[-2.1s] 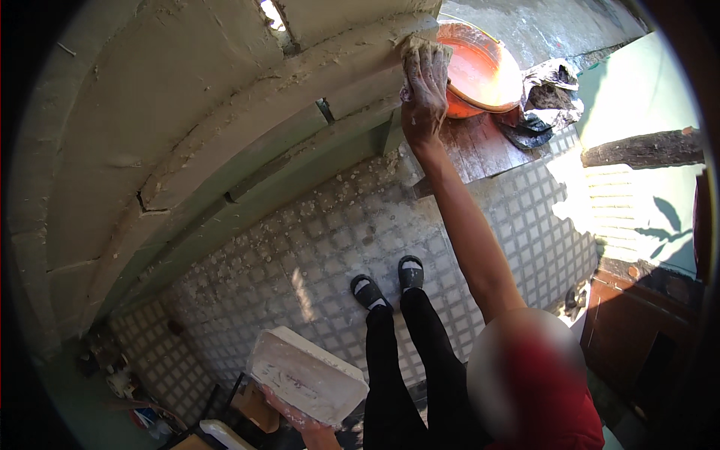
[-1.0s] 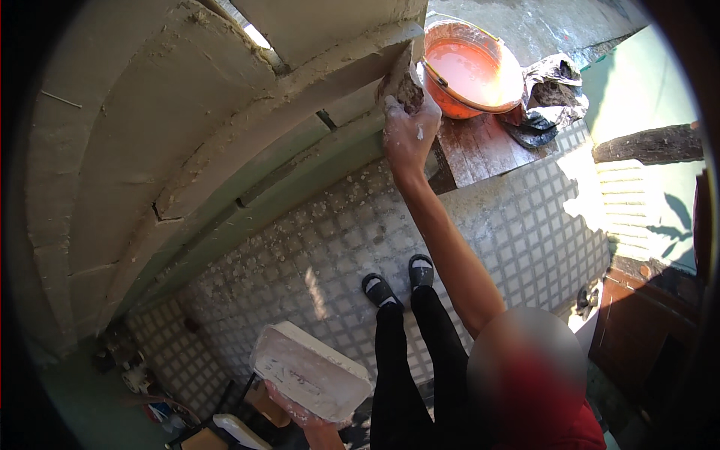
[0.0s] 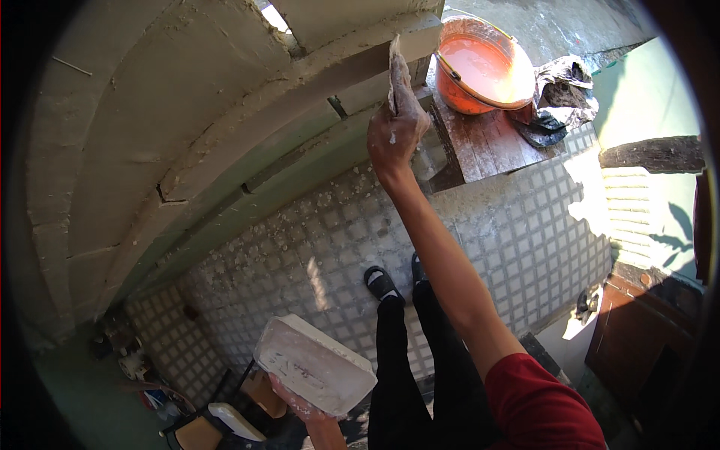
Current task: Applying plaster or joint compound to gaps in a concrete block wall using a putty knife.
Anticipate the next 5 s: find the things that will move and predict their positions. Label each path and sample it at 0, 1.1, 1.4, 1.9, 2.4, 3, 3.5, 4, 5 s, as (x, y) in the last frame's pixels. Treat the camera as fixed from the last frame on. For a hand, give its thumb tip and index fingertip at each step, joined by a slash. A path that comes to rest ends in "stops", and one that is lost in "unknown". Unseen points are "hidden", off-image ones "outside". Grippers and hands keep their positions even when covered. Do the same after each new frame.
wide plaster-coated putty scraper: (397, 70) (297, 115) (257, 173) (215, 182) (331, 275) hidden outside outside outside
rectangular plastic plaster tray: (315, 366) (297, 380) (292, 384) (288, 391) (272, 393) outside outside (265, 449) outside
left hand: (319, 389)/(270, 364) (257, 401)/(266, 370) (251, 395)/(264, 371) (253, 405)/(264, 385) (234, 409)/(247, 381) (170, 448)/(206, 406) outside/(198, 412) (170, 435)/(214, 382) outside/(210, 421)
right hand: (393, 107)/(399, 60) (301, 150)/(293, 110) (270, 193)/(247, 167) (232, 215)/(212, 184) (339, 300)/(327, 262) unknown

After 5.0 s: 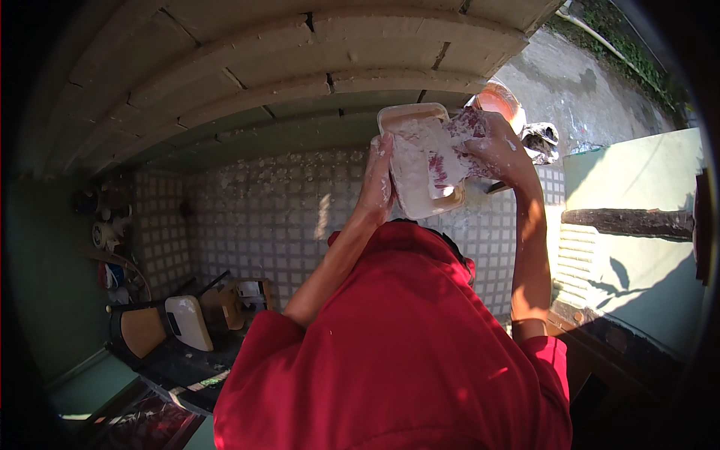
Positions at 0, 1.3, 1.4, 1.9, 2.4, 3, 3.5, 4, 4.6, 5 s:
wide plaster-coated putty scraper: (452, 148) (428, 159) (427, 157) (451, 161) (496, 155) (508, 157) (504, 154) (498, 152) (508, 153) (500, 155)
rectangular plastic plaster tray: (420, 160) (423, 167) (422, 168) (432, 166) (483, 163) (492, 162) (492, 157) (493, 158) (490, 151) (491, 152)
left hand: (386, 137)/(405, 133) (386, 138)/(405, 136) (385, 140)/(404, 137) (398, 137)/(420, 135) (454, 135)/(466, 133) (468, 138)/(474, 135) (466, 132)/(473, 130) (469, 131)/(475, 131) (464, 125)/(472, 125) (466, 125)/(470, 126)
right hand: (466, 147)/(462, 128) (441, 153)/(432, 131) (438, 154)/(428, 133) (473, 158)/(461, 144) (507, 152)/(500, 137) (518, 154)/(511, 136) (515, 151)/(510, 139) (508, 150)/(503, 135) (519, 150)/(509, 135) (514, 150)/(502, 133)

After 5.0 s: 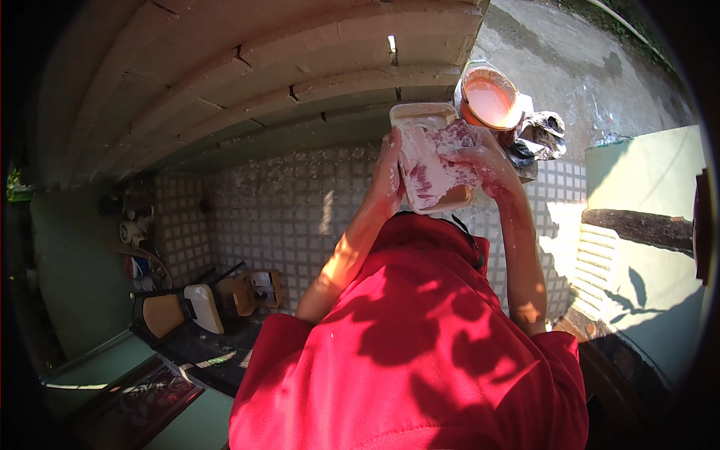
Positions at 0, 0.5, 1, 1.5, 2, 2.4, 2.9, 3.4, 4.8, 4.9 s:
wide plaster-coated putty scraper: (436, 161) (442, 164) (454, 162) (467, 151) (433, 156) (446, 145) (469, 80) (439, 48) (442, 44) (415, 49)
rectangular plastic plaster tray: (432, 157) (430, 158) (422, 154) (419, 148) (426, 143) (420, 139) (385, 152) (369, 207) (356, 226) (355, 226)
left hand: (390, 132)/(412, 129) (390, 130)/(409, 127) (384, 126)/(408, 127) (379, 124)/(407, 120) (385, 119)/(412, 117) (375, 115)/(405, 113) (345, 146)/(364, 139) (334, 199)/(344, 193) (319, 223)/(331, 214) (319, 222)/(331, 213)
right hand: (452, 154)/(443, 134) (460, 155)/(448, 141) (465, 153)/(458, 140) (475, 142)/(471, 121) (440, 147)/(435, 135) (458, 136)/(449, 118) (473, 87)/(475, 78) (430, 54)/(440, 42) (432, 57)/(440, 47) (409, 66)/(415, 50)

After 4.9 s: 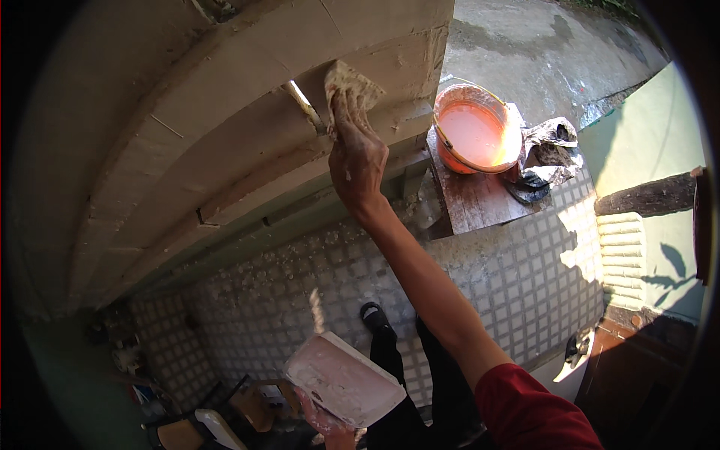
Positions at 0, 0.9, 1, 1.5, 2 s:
wide plaster-coated putty scraper: (349, 92) (387, 90) (351, 103) (350, 86) (328, 137)
right hand: (346, 126)/(348, 94) (377, 130)/(384, 100) (343, 141)/(341, 112) (328, 112)/(340, 80) (345, 161)/(331, 131)

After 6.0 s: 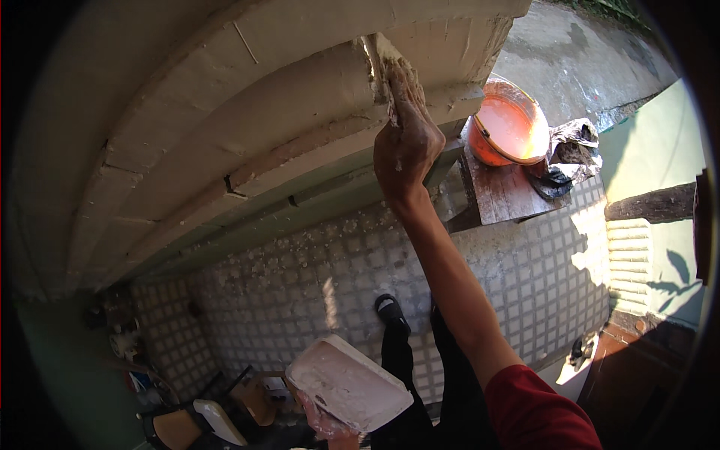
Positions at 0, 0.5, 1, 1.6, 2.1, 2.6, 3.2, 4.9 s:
wide plaster-coated putty scraper: (391, 72) (405, 103) (370, 95) (387, 104) (383, 88) (404, 56) (393, 62) (366, 80)
right hand: (392, 109)/(388, 68) (406, 127)/(395, 95) (373, 126)/(373, 91) (395, 140)/(395, 108) (397, 121)/(393, 82) (412, 92)/(411, 53) (405, 97)/(400, 51) (389, 123)/(378, 80)

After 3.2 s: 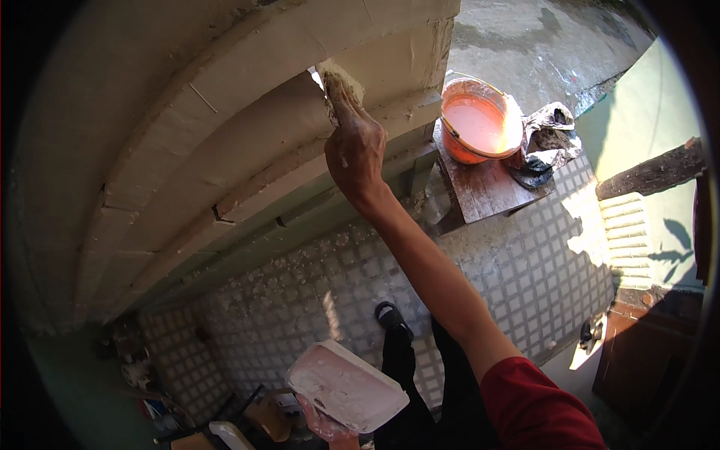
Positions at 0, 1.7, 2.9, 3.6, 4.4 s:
wide plaster-coated putty scraper: (338, 88) (317, 109) (400, 59) (433, 240) (261, 417)
rectangular plastic plaster tray: hidden hidden (338, 389) (336, 396) (258, 423)
right hand: (354, 118)/(342, 77) (344, 144)/(327, 107) (398, 92)/(399, 55) (476, 260)/(440, 218) (276, 435)/(256, 389)

